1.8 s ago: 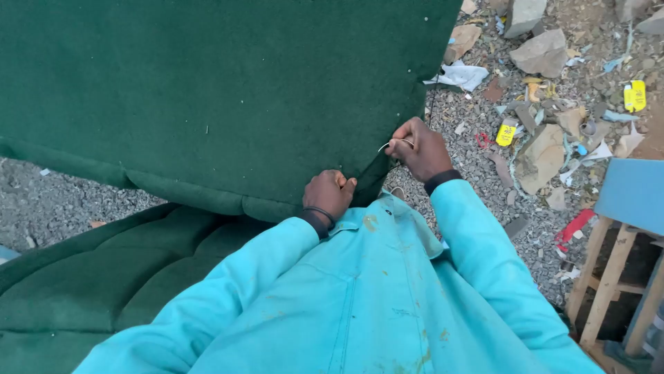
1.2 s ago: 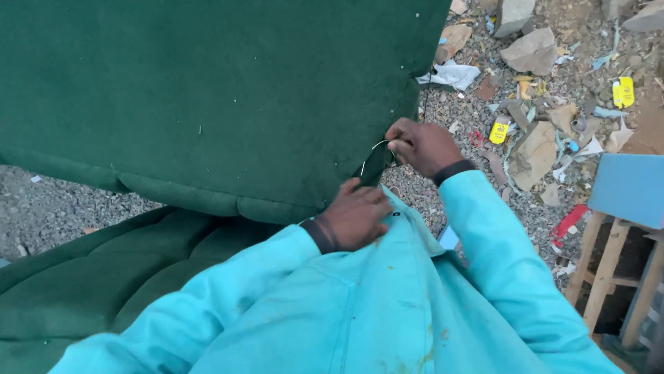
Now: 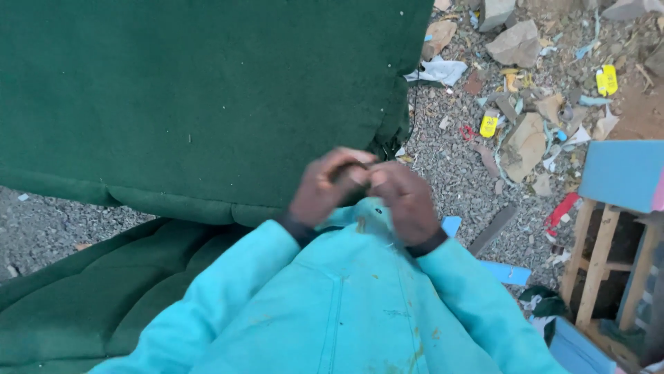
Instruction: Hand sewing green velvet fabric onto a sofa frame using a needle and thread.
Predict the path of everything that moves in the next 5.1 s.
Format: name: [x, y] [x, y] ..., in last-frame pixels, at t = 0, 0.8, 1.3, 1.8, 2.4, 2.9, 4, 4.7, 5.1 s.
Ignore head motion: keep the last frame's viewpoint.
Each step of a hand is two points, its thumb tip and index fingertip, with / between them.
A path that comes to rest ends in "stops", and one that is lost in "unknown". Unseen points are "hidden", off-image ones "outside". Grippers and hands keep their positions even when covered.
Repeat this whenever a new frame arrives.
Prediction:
curved needle with dark thread: [376, 155] [405, 157] [376, 146] [368, 157] [361, 162] [368, 155] hidden [370, 156] [369, 159]
left hand: [367, 171]/[372, 160] [364, 205]/[354, 212] [376, 207]/[358, 208] [379, 210]/[363, 210] [397, 217]/[386, 216] [340, 181]/[350, 168] [373, 185]/[363, 198] [347, 205]/[338, 214] [336, 188]/[339, 184]
right hand: [378, 172]/[367, 176] [408, 157]/[407, 153] [380, 146]/[377, 145] [370, 155]/[370, 154] [364, 160]/[368, 153] [379, 145]/[381, 147] [642, 159]/[639, 168] [382, 156]/[376, 156] [381, 156]/[375, 156]

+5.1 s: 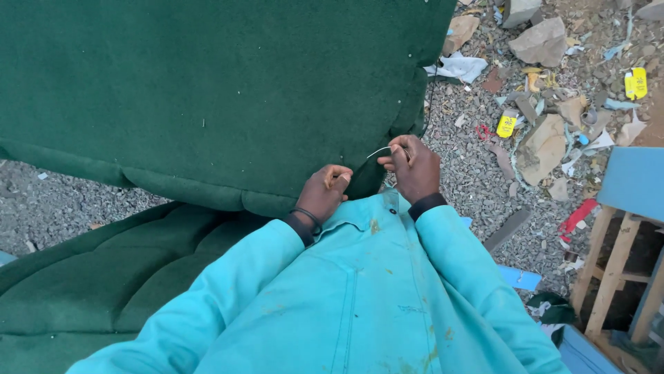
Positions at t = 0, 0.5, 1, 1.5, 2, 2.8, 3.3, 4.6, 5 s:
curved needle with dark thread: [385, 149] [382, 152] [381, 145] [373, 154] [371, 157] [482, 163] [546, 216] [374, 160] [377, 160]
left hand: [350, 177]/[352, 174] [352, 175]/[353, 176] [350, 182]/[354, 177] [343, 199]/[338, 200] [358, 174]/[355, 190] [395, 221]/[406, 189] [377, 210]/[348, 214] [382, 211]/[370, 216] [386, 214]/[386, 214]
right hand: [398, 147]/[391, 146] [389, 150]/[384, 149] [375, 150]/[377, 144] [382, 157]/[380, 152] [372, 157]/[372, 154] [503, 164]/[486, 168] [563, 223]/[562, 210] [382, 159]/[380, 156] [378, 159]/[386, 154]

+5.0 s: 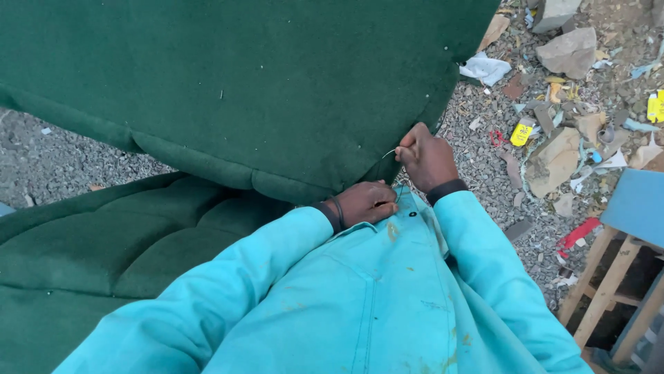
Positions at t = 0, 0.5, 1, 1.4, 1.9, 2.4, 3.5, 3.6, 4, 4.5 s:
curved needle with dark thread: [394, 151] [373, 166] [373, 161] hidden hidden hidden [387, 148] [393, 149] [399, 149] [392, 146]
left hand: [397, 207]/[395, 207] [406, 223]/[401, 211] [359, 181]/[365, 168] [354, 201]/[343, 201] [399, 178]/[393, 185] [388, 186]/[356, 193] [358, 194]/[338, 198] [359, 192]/[340, 199] [356, 179]/[344, 193] [342, 164]/[329, 181]
right hand: [395, 150]/[404, 146] [383, 163]/[386, 157] [387, 151]/[389, 152] [349, 201]/[344, 180] [633, 125]/[622, 131] outside [398, 144]/[396, 145] [403, 146]/[403, 145] [411, 145]/[409, 146] [402, 143]/[398, 143]

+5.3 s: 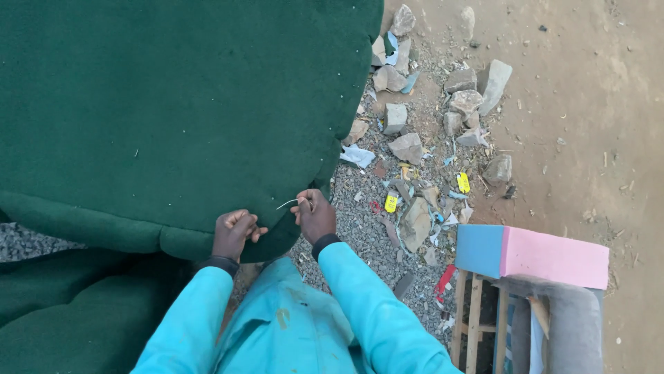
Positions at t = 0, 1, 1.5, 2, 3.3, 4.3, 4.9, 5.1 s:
curved needle with dark thread: [294, 201] [306, 204] [301, 208] [301, 206] [305, 209] [299, 210] [296, 213] [293, 211]
left hand: [256, 217]/[247, 235] [261, 212]/[255, 228] [262, 218]/[254, 234] [275, 240]/[262, 249] [281, 266]/[265, 274] [282, 269]/[273, 271] stops
right hand: [303, 199]/[298, 200] [318, 200]/[314, 201] [310, 207]/[308, 207] [310, 204]/[307, 205] [316, 208]/[313, 208] [306, 205]/[303, 207] [301, 208]/[300, 208] [299, 206]/[298, 209]

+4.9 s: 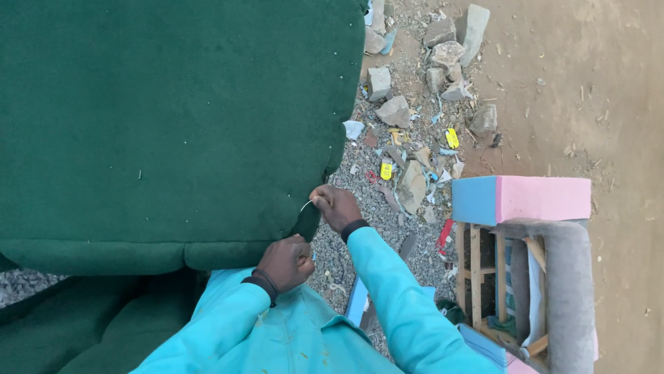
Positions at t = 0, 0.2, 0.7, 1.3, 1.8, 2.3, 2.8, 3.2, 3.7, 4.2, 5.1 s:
left hand: [307, 257]/[300, 264] [306, 257]/[297, 264] [292, 227]/[281, 220] [290, 227]/[285, 225] [282, 233]/[278, 231] [284, 234]/[280, 232] [282, 232]/[279, 231] [281, 231]/[279, 230] [287, 230]/[282, 230] [293, 229]/[287, 227] [298, 227]/[298, 218]

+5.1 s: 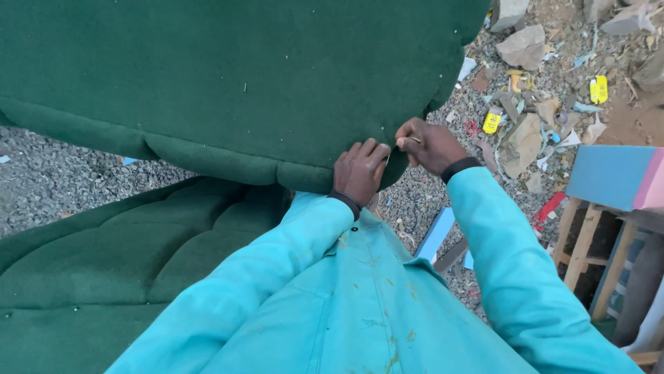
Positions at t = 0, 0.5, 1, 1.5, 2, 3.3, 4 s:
curved needle with dark thread: [400, 142] [394, 141] [383, 193] [396, 168] [406, 146] [380, 164] [387, 153]
left hand: [386, 164]/[388, 154] [384, 162]/[377, 165] [379, 183]/[380, 179] [382, 154]/[354, 166] [386, 196]/[371, 196] [405, 223]/[397, 221] [380, 176]/[377, 178]
right hand: [398, 142]/[401, 142] [400, 139]/[399, 124] [389, 197]/[387, 202] [573, 205]/[569, 203] [412, 148]/[411, 148] [386, 158]/[390, 153] [395, 149]/[398, 139]

